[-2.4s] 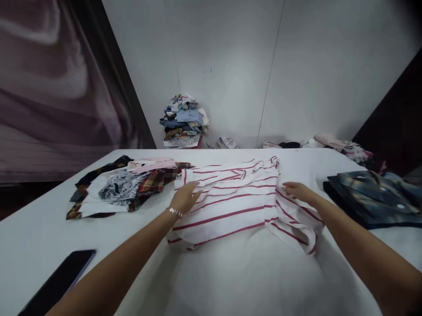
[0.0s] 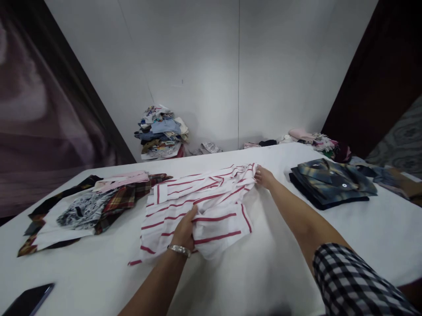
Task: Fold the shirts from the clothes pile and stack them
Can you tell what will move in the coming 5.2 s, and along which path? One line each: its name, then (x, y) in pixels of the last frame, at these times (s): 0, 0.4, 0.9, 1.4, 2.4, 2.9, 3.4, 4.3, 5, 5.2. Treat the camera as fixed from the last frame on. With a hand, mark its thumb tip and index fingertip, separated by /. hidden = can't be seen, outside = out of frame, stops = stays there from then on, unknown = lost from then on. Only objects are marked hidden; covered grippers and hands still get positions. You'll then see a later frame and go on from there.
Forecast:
white shirt with red stripes: (199, 209) (200, 210) (215, 217) (217, 222) (216, 231) (220, 223) (222, 216) (224, 218) (216, 214) (212, 217)
left hand: (200, 206)/(204, 206) (210, 210)/(215, 209) (294, 286)/(294, 260) (245, 298)/(250, 272) (253, 278)/(249, 250) (147, 245)/(150, 235) (141, 256)/(141, 256) (139, 260)/(140, 271) (152, 225)/(154, 217) (139, 229)/(141, 223)
right hand: (255, 168)/(255, 167) (252, 185)/(252, 186) (288, 197)/(290, 188) (289, 258)/(284, 234) (296, 252)/(294, 219) (291, 223)/(293, 205) (287, 222)/(291, 213) (295, 229)/(295, 224) (287, 229)/(287, 221) (297, 230)/(296, 217)

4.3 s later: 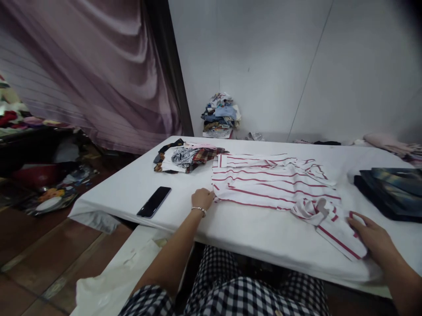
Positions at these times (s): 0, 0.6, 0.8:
white shirt with red stripes: (276, 186) (266, 183) (264, 184)
left hand: (213, 192)/(211, 198) (217, 176)/(218, 172) (210, 176)/(210, 173)
right hand: (347, 217)/(349, 216) (338, 215)/(338, 211) (351, 216)/(352, 209)

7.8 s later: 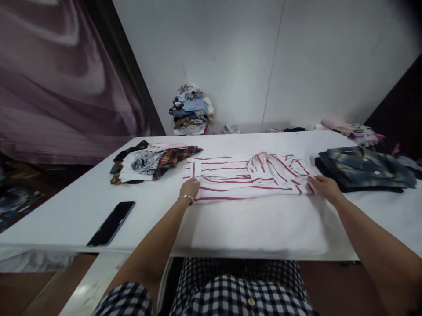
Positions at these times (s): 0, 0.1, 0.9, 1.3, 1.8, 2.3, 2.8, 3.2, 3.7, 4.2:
white shirt with red stripes: (249, 177) (246, 177) (240, 178) (239, 177) (238, 176) (244, 176) (248, 178) (246, 175) (245, 176) (242, 177)
left hand: (197, 183)/(197, 182) (192, 181)/(192, 180) (196, 184)/(194, 185) (196, 185)/(195, 185) (195, 184)/(193, 185) (195, 182)/(194, 183) (194, 179)/(194, 181) (191, 181)/(190, 180) (216, 195)/(211, 185) (207, 189)/(200, 181)

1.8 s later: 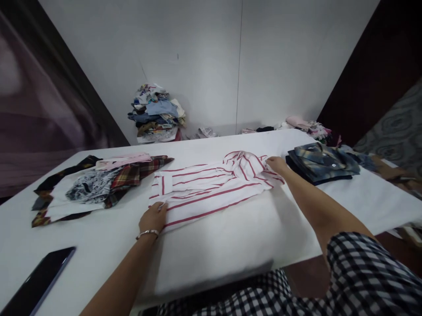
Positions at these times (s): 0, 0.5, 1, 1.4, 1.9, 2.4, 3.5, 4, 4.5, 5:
white shirt with red stripes: (216, 186) (223, 186) (226, 188) (224, 186) (224, 186) (220, 188) (215, 188) (221, 192) stops
left hand: (166, 204)/(165, 206) (166, 203)/(165, 203) (164, 199)/(164, 202) (160, 203)/(160, 201) (193, 214)/(187, 202) (181, 209)/(173, 200) unknown
right hand: (267, 161)/(267, 162) (285, 183)/(285, 178) (251, 195)/(245, 186) (229, 209)/(226, 195) (222, 213)/(221, 197) (221, 213)/(220, 197) (236, 174)/(233, 176) (250, 214)/(245, 214) (267, 201)/(267, 193) (266, 204)/(267, 190)

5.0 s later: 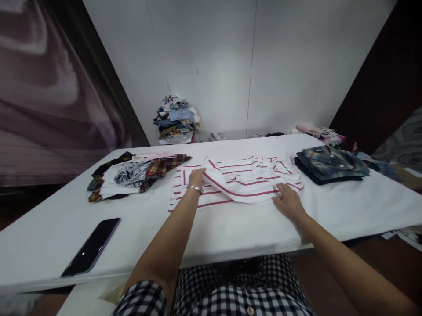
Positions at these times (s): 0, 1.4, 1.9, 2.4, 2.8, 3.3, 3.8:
right hand: (275, 196)/(276, 185) (275, 183)/(270, 182) (275, 189)/(268, 185) (276, 186)/(269, 180) (291, 187)/(282, 179) (253, 191)/(250, 182) (213, 172)/(211, 170)

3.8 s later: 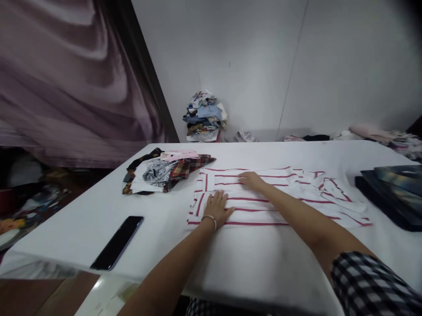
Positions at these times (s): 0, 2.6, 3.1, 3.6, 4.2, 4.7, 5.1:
white shirt with red stripes: (270, 197) (271, 192) (273, 189) (265, 191) (264, 189) (259, 190) (259, 198)
left hand: (234, 208)/(227, 195) (208, 172)/(204, 174) unknown
right hand: (239, 180)/(237, 177) (300, 198)/(296, 189) (300, 197)/(297, 188) (300, 198)/(298, 189) (320, 208)/(312, 200) (333, 218)/(319, 210) (344, 235)/(331, 231)

